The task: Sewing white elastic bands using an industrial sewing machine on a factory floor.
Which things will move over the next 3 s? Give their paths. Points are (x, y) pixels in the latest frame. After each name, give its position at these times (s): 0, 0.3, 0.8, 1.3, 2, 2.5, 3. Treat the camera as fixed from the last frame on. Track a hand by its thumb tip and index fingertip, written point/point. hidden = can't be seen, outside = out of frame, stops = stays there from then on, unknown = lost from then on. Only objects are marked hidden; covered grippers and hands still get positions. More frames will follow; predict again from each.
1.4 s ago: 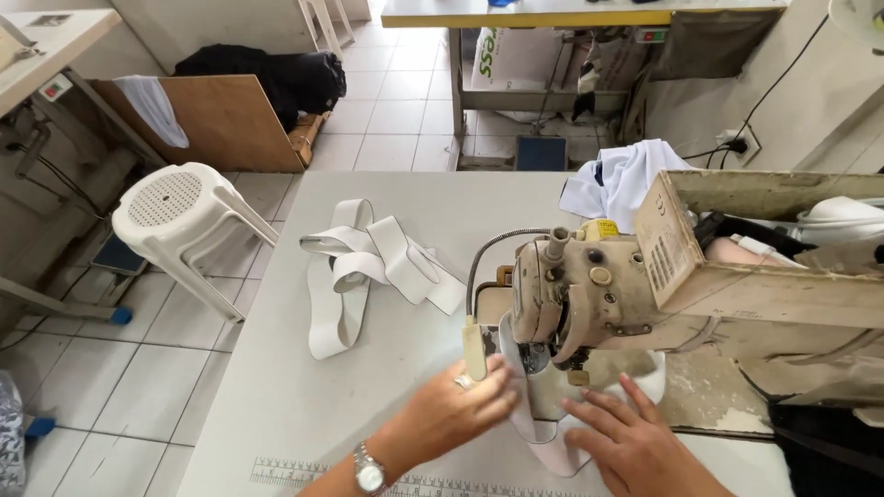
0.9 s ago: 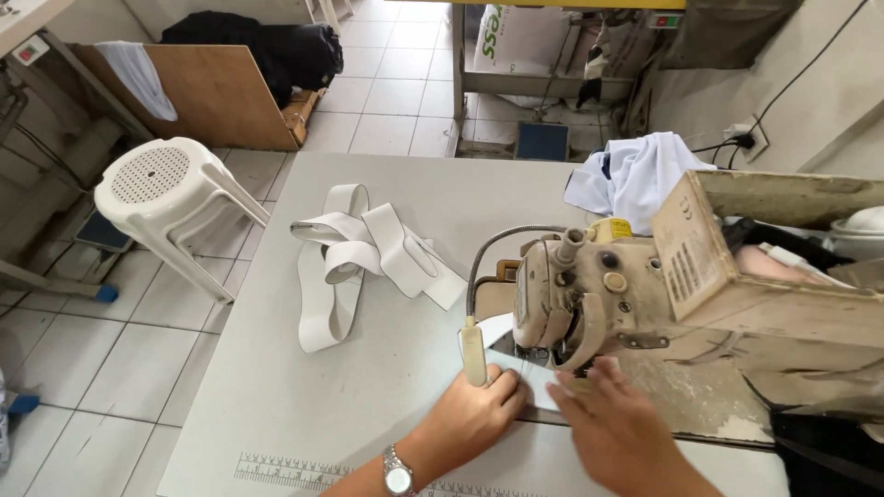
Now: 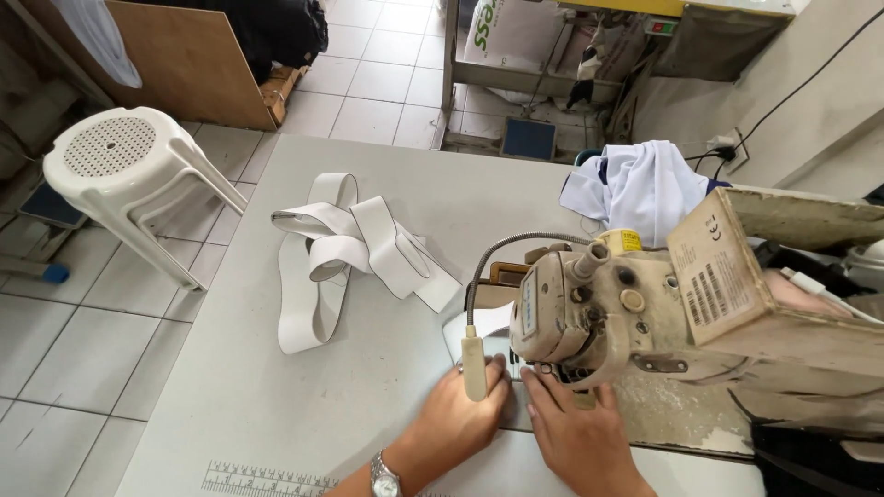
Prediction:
white elastic band loop: (493, 338) (488, 322) (530, 366) (517, 377) (504, 391) (506, 407) (513, 371)
left hand: (486, 398)/(501, 376) (497, 384)/(501, 350) (549, 460)/(554, 415) (515, 441)/(490, 396) (511, 394)/(507, 369) (509, 380)/(494, 350) (491, 401)/(486, 392)
right hand: (530, 404)/(526, 370) (542, 388)/(544, 362) (546, 415)/(561, 387) (531, 435)/(521, 411) (540, 423)/(538, 385) (543, 423)/(539, 381) (517, 435)/(518, 398)

